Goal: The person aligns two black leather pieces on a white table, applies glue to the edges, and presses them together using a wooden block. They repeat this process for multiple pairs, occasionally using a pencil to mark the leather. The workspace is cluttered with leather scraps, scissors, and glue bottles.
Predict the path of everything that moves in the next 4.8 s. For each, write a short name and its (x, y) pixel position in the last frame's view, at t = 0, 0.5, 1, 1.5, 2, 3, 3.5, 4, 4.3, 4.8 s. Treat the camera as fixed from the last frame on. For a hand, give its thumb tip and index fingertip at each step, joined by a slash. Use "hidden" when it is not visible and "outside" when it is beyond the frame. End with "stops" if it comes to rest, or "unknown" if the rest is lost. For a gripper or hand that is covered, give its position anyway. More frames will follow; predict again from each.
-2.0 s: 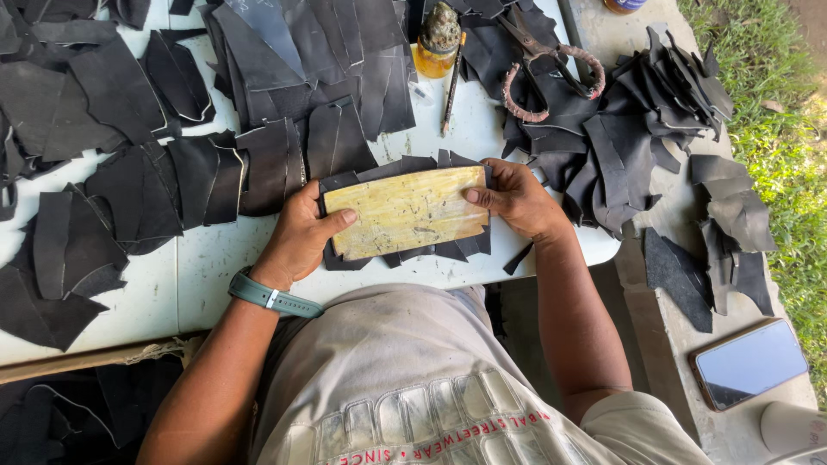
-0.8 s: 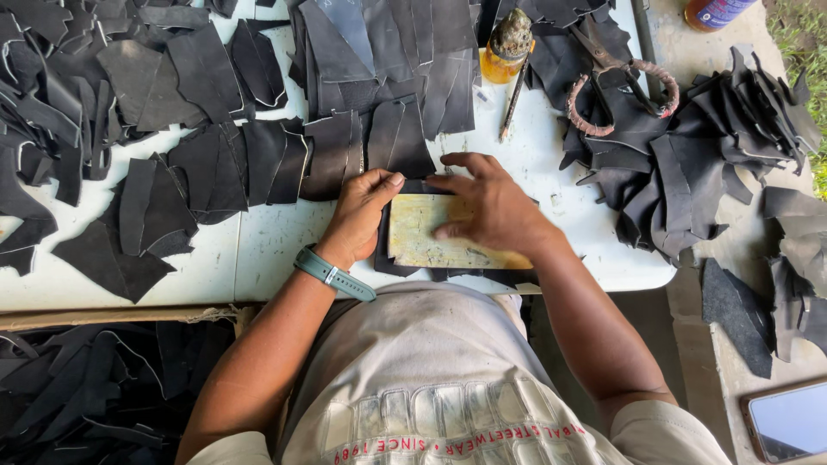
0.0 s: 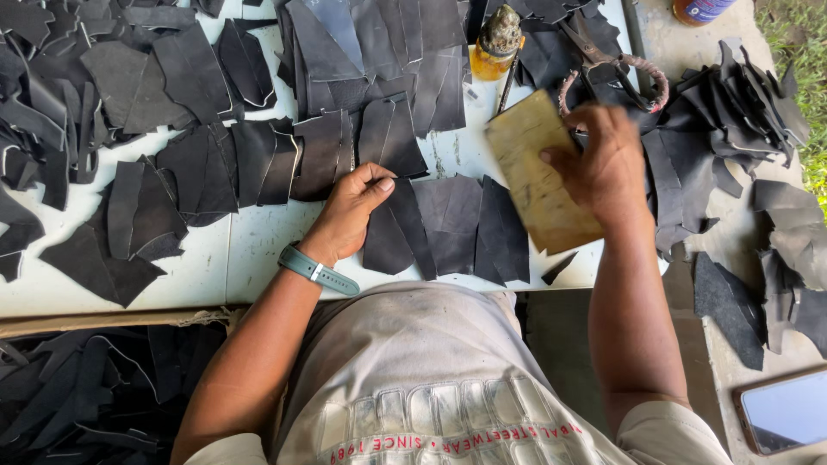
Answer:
yellow rectangular template board: (543, 172) (556, 161) stops
narrow black leather piece: (397, 232) (397, 236) (376, 202) (254, 205) (363, 241) (370, 236) (372, 236) (372, 230) stops
wide black leather piece: (470, 227) (465, 244) (456, 236) (497, 189) (443, 239) stops
left hand: (392, 185)/(396, 182) (404, 195)/(410, 189) (369, 164)/(373, 155) (226, 147)/(236, 139) (373, 191)/(377, 191) (385, 190)/(387, 179) (389, 204)/(385, 173) (388, 186)/(390, 177) (385, 181)/(390, 181) (387, 179)/(391, 179)
right hand: (541, 160)/(567, 118) (428, 206)/(430, 191) (432, 189)/(439, 183) (517, 151)/(513, 147) (398, 189)/(393, 183) (402, 187)/(398, 182) (415, 204)/(401, 184) (408, 195)/(402, 178) (409, 190)/(405, 178) (410, 188)/(407, 180)

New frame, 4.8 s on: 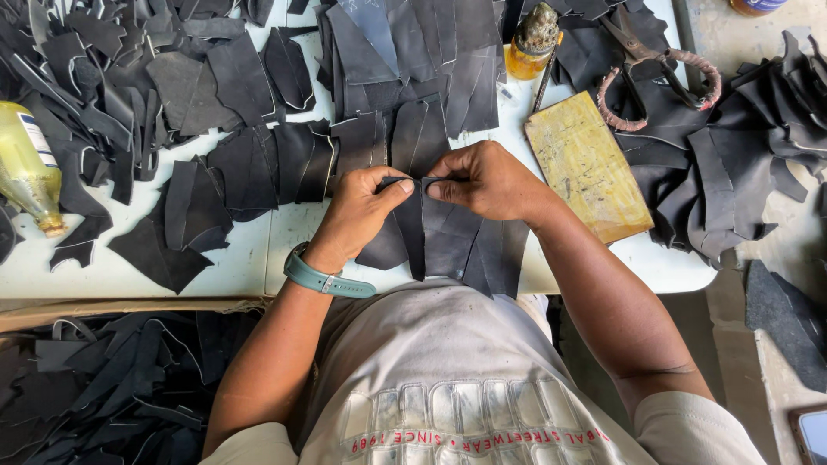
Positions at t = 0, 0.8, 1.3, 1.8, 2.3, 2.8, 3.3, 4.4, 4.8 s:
narrow black leather piece: (398, 232) (413, 228) (411, 227) (415, 226) (404, 227) (407, 233) (413, 234) (409, 209) (409, 208)
wide black leather piece: (472, 242) (488, 242) (486, 244) (487, 244) (476, 233) (484, 216) (487, 213) stops
left hand: (411, 185)/(415, 185) (434, 223)/(435, 186) (430, 212)/(430, 174) (431, 209)/(427, 167) (410, 216)/(424, 190) (422, 230)/(422, 187) (427, 224)/(427, 187) (417, 264)/(424, 230) (423, 283)/(425, 241)
right hand: (434, 194)/(431, 186) (449, 210)/(440, 188) (451, 214)/(448, 184) (452, 213)/(450, 183) (457, 219)/(459, 166) (453, 275)/(447, 244) (451, 277)/(453, 258) (453, 273)/(448, 250) (458, 268)/(453, 258)

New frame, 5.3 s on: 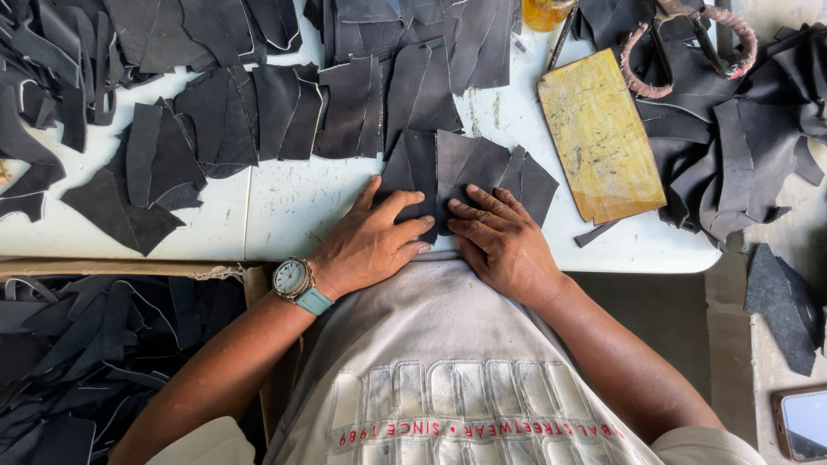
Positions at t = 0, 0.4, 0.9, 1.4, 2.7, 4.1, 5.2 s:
narrow black leather piece: (411, 174) (413, 173) (415, 158) (416, 162) (537, 113) (635, 137) (625, 108)
wide black leather piece: (494, 177) (496, 176) (497, 174) (512, 193) (573, 163) (536, 38) (512, 49)
left hand: (426, 252)/(430, 225) (426, 249)/(431, 224) (428, 216)/(427, 188) (480, 220)/(487, 166) (473, 160)/(471, 162) (565, 106)/(556, 76) (532, 121)/(518, 111)
right hand: (458, 240)/(452, 223) (458, 240)/(452, 223) (451, 228)/(443, 200) (524, 204)/(555, 151) (583, 155)/(588, 118) (581, 147)/(591, 107) (556, 143)/(575, 97)

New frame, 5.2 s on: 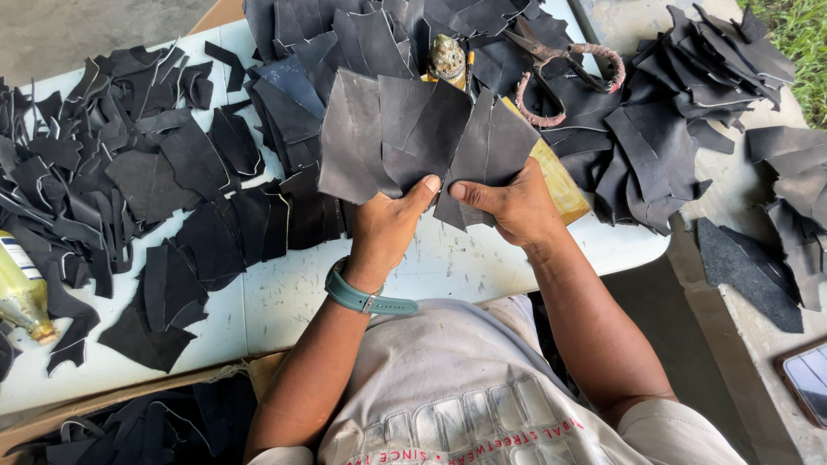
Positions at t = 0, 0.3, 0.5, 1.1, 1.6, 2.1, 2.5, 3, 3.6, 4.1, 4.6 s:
narrow black leather piece: (488, 152) (482, 149) (474, 141) (480, 147) (476, 147) (364, 276) (363, 295) (376, 276) stops
wide black leather piece: (393, 136) (391, 141) (380, 144) (391, 152) (389, 158) (437, 234) (441, 262) (445, 237) stops
small glass jar of yellow glue: (448, 75) (448, 75) (448, 75) (448, 75) (448, 75) (448, 75) (448, 75) (448, 75) (433, 135) (435, 156) (444, 156)
glue-crusted domed jar lid: (447, 54) (447, 54) (447, 54) (447, 54) (447, 54) (447, 54) (447, 54) (447, 54) (435, 94) (511, 180) (504, 189)
left hand: (432, 180)/(425, 174) (431, 176)/(415, 169) (421, 176)/(418, 167) (433, 201)/(417, 196) (434, 207)/(417, 198) (401, 215)/(410, 192) (423, 252)/(431, 215) (432, 203)/(428, 160) (469, 169)/(405, 69) (464, 184)/(439, 137) (373, 222)/(359, 216)
right hand: (457, 191)/(462, 152) (445, 187)/(452, 157) (451, 196)/(452, 167) (455, 207)/(460, 184) (444, 192)/(448, 174) (460, 268)/(456, 241) (447, 255)/(447, 222) (458, 173)/(480, 118) (415, 126)/(430, 82) (511, 203)/(503, 146) (441, 193)/(441, 149)

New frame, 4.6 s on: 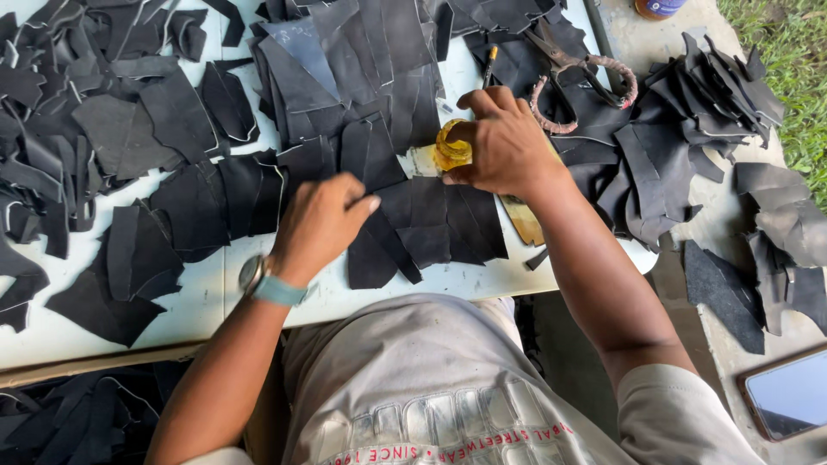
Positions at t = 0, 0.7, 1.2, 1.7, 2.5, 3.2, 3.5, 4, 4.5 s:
narrow black leather piece: (381, 252) (379, 251) (373, 252) (394, 215) (389, 280) (383, 278) (383, 282) (375, 272) (366, 241)
wide black leather piece: (448, 222) (448, 222) (438, 225) (416, 217) (423, 268) (414, 264) (415, 271) (408, 262) (389, 219)
left hand: (374, 205)/(358, 196) (376, 247)/(354, 207) (369, 236)/(366, 204) (389, 198)/(358, 150) (395, 231)/(404, 208) (374, 220)/(377, 197) (384, 223)/(386, 208) (369, 209)/(362, 194) (340, 200)/(330, 186)
right hand: (447, 184)/(452, 138) (447, 190)/(448, 155) (494, 200)/(505, 132) (424, 236)/(436, 161) (422, 249)/(407, 195) (434, 308)/(442, 265) (429, 301)/(413, 222) (417, 297)/(400, 246) (442, 231)/(462, 157)

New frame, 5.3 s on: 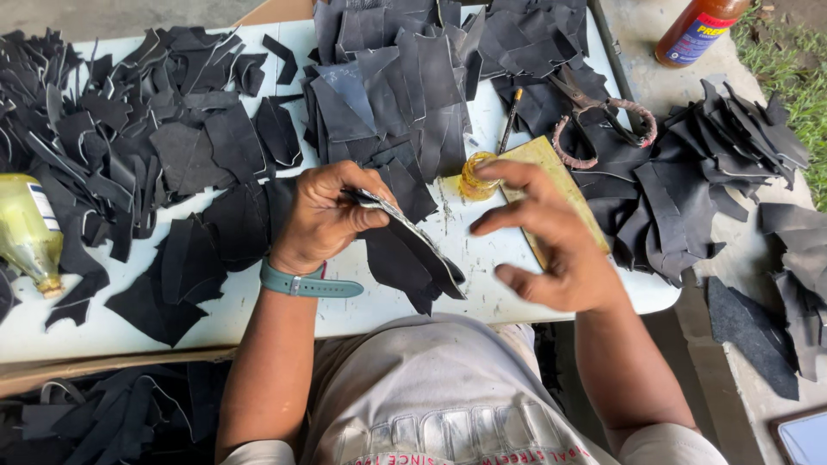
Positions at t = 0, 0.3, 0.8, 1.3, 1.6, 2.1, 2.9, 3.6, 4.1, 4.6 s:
narrow black leather piece: (406, 258) (408, 260) (396, 254) (402, 241) (395, 233) (398, 238) (393, 217) (388, 149) (388, 140) (367, 136)
wide black leather piece: (426, 248) (430, 250) (420, 247) (422, 231) (415, 223) (420, 225) (412, 202) (421, 133) (418, 131) (397, 133)
left hand: (384, 218)/(377, 204) (386, 220)/(379, 205) (363, 212)/(357, 194) (365, 210)/(359, 191) (358, 205)/(346, 184) (378, 205)/(366, 189) (351, 184)/(327, 145) (433, 200)/(430, 170) (413, 192)/(406, 169) (393, 189)/(384, 166)
right hand: (502, 276)/(483, 234) (478, 292)/(457, 257) (480, 312)/(464, 262) (440, 284)/(475, 197) (472, 266)/(484, 184) (461, 258)/(464, 184) (449, 239)/(478, 161) (449, 191)/(496, 135) (471, 227)/(463, 177) (489, 226)/(477, 189)

